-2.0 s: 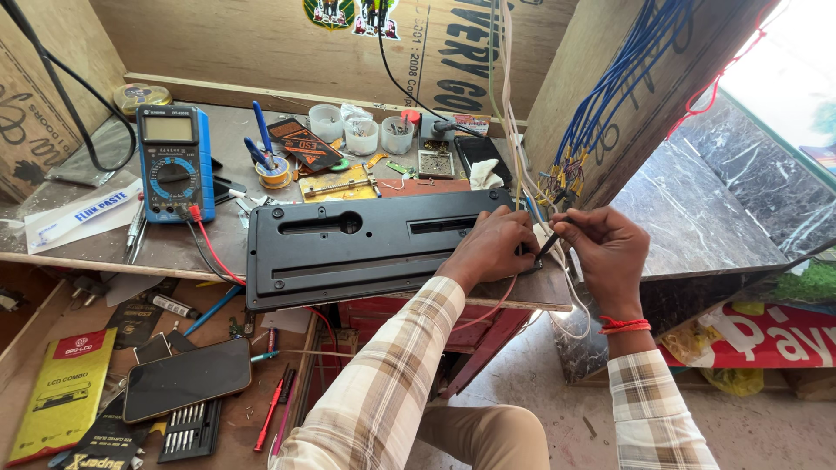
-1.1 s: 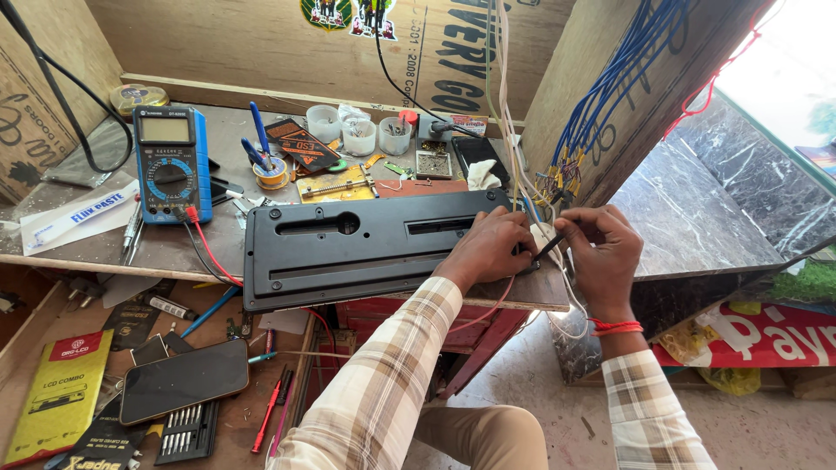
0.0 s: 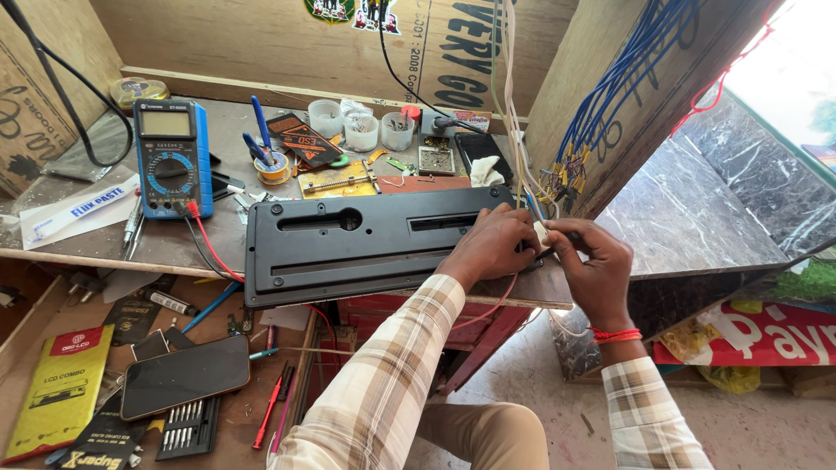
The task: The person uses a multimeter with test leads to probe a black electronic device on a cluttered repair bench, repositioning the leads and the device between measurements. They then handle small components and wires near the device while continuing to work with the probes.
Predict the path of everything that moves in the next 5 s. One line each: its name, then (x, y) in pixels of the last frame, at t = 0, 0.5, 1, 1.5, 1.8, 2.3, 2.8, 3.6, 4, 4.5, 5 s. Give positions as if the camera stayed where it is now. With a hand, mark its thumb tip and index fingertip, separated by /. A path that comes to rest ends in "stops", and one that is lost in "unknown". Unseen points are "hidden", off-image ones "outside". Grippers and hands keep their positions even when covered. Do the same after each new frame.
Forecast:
black precision screwdriver: (550, 248) (552, 241) (553, 236) (567, 232) (595, 226) (468, 214) (473, 218) (498, 215) (539, 242) (542, 250) (541, 255)
left hand: (531, 258)/(533, 255) (530, 262)/(535, 255) (529, 261)/(534, 254) (541, 242)/(542, 240) (456, 242)/(463, 233) (236, 355)/(233, 351) (274, 403)/(267, 397) (372, 303)/(370, 299) (460, 265)/(458, 261) (479, 267)/(479, 265) (470, 268)/(473, 269)
right hand: (552, 234)/(553, 224) (561, 231)/(560, 204) (554, 223)/(565, 207) (558, 232)/(587, 213) (587, 219)/(629, 202) (468, 199)/(471, 176) (471, 202)/(475, 178) (503, 201)/(531, 176) (544, 228)/(573, 206) (544, 243)/(571, 222) (545, 244)/(572, 224)

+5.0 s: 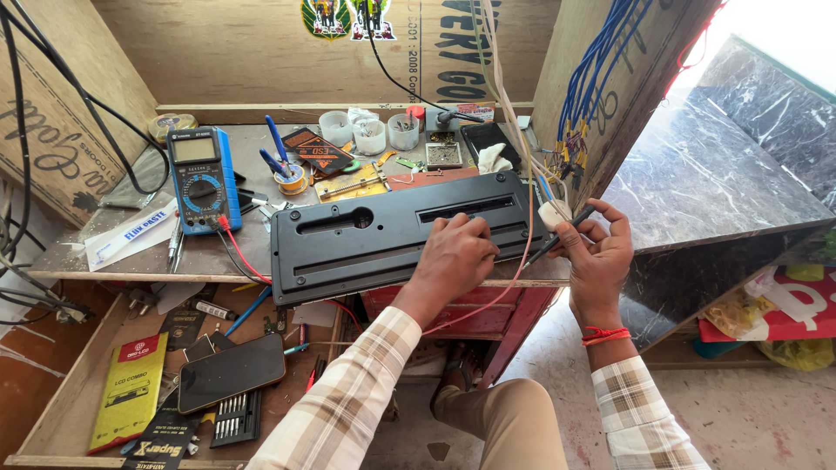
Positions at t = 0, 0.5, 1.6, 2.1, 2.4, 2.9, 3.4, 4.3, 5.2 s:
black precision screwdriver: (559, 235) (531, 227) (531, 228) (513, 229) (520, 232) (523, 228) (518, 231) stops
left hand: (490, 256)/(492, 256) (486, 248)/(489, 241) (492, 249)/(497, 242) (495, 251)/(501, 243) stops
right hand: (562, 224)/(588, 201) (533, 221)/(564, 201) (533, 220)/(561, 200) (516, 222)/(521, 204) (520, 220)/(534, 210) (526, 209)/(539, 202) (524, 216)/(535, 209) (517, 216)/(538, 214) (521, 218)/(529, 209)

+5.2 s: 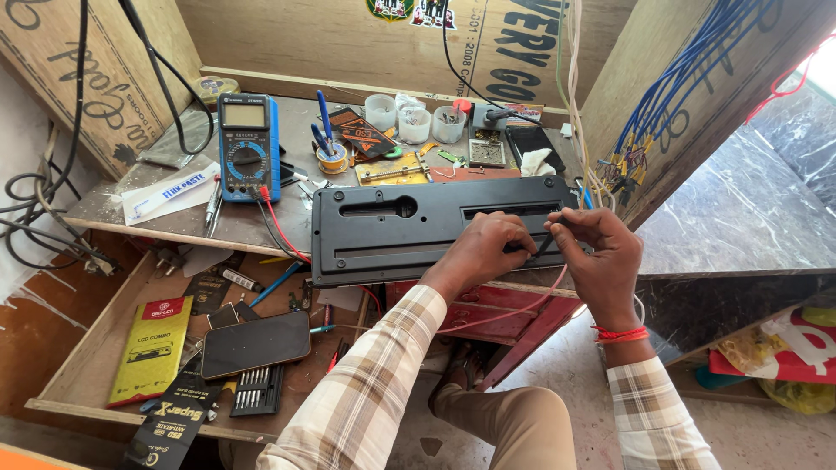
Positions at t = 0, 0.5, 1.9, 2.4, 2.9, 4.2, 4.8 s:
black precision screwdriver: (549, 239) (555, 239) (545, 240) (553, 236) (551, 242) (605, 242) (541, 212)
left hand: (525, 258)/(532, 252) (526, 258)/(532, 251) (526, 258)/(531, 253) (526, 257)/(533, 252) (527, 258)/(535, 253) (514, 251)/(511, 252) (301, 328)/(302, 327)
right hand: (556, 227)/(565, 219) (563, 218)/(579, 224) (553, 236)/(561, 229) (554, 222)/(575, 215) (560, 229)/(574, 221) (620, 222)/(649, 212) (528, 181)/(529, 168)

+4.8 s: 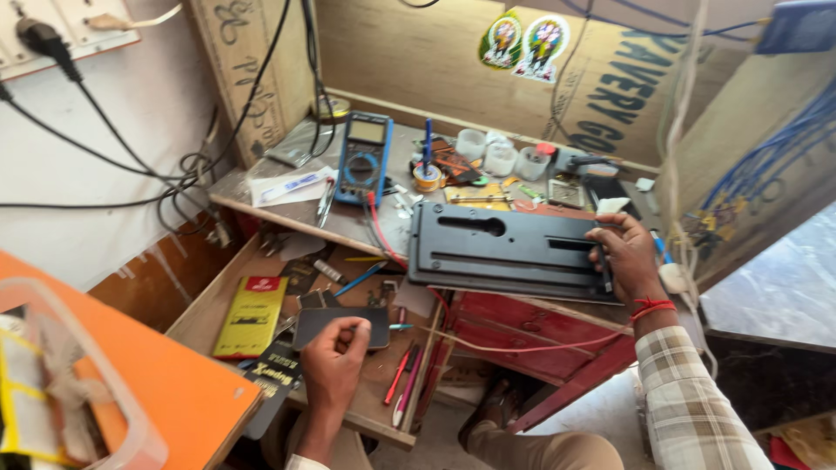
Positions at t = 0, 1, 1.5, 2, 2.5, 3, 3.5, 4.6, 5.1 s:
black precision screwdriver: (604, 258) (601, 269) (589, 270) (585, 288) (577, 324) (582, 329) (572, 325) hidden hidden
left hand: (363, 325)/(363, 325) (373, 368)/(369, 368) (377, 341)/(371, 342) (447, 226)/(444, 225) (476, 218)/(471, 216) (506, 225)/(501, 224) (510, 225)/(513, 223) (519, 250)/(527, 248) (516, 237)/(520, 243)
right hand: (594, 226)/(597, 215) (596, 238)/(599, 227) (586, 240)/(589, 229) (580, 260)/(582, 245) (580, 324)/(583, 304) (586, 337)/(591, 314) (578, 328)/(585, 309) unknown

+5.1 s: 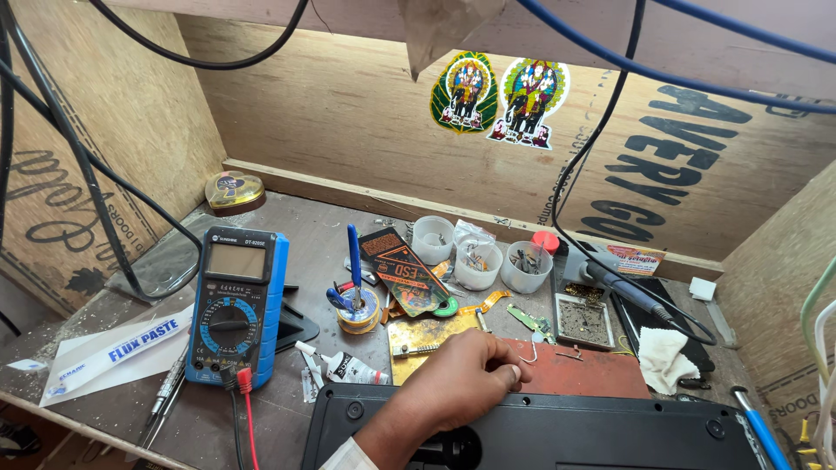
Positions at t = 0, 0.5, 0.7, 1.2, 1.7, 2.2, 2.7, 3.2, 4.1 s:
black precision screwdriver: hidden hidden hidden (630, 356) (559, 346) (546, 364) (553, 357) (565, 339) (563, 338)
tiny silver screw: (526, 399) (526, 399) (526, 399) (526, 399) (526, 399) (526, 399) (526, 399) (526, 393) (525, 381)
left hand: (514, 375)/(520, 380) (517, 382)/(510, 374) (517, 380)/(513, 370) (518, 371)/(508, 371) (516, 365)/(507, 369) (517, 372)/(509, 367) (516, 367)/(510, 369) (525, 378)/(524, 370) (524, 385)/(519, 339)

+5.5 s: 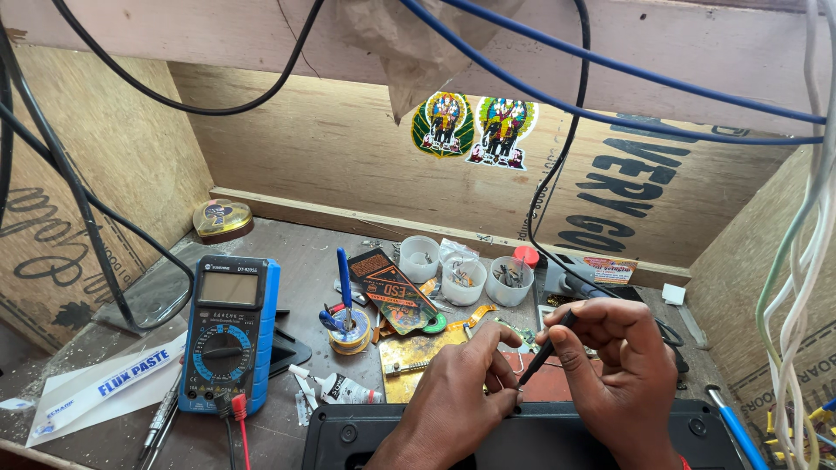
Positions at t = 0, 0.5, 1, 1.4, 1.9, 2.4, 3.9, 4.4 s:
black precision screwdriver: (545, 350) (543, 334) (539, 320) (553, 309) (552, 313) (550, 317) (518, 330) (523, 330)
tiny silver screw: (516, 394) (513, 379) (509, 365) (507, 354) (512, 357) (515, 361) (485, 370) (492, 369)
left hand: (512, 394)/(514, 346) (510, 383)/(514, 368) (502, 368)/(504, 358) (507, 356)/(510, 330) (506, 367)/(507, 307) (506, 371)/(510, 314) (487, 373)/(486, 318) (487, 374)/(490, 319)
right hand: (558, 336)/(581, 312) (556, 316)/(579, 300) (555, 293)/(580, 281) (567, 280)/(597, 278) (565, 280)/(593, 279) (560, 285)/(590, 283) (526, 299)/(547, 285) (532, 300)/(555, 286)

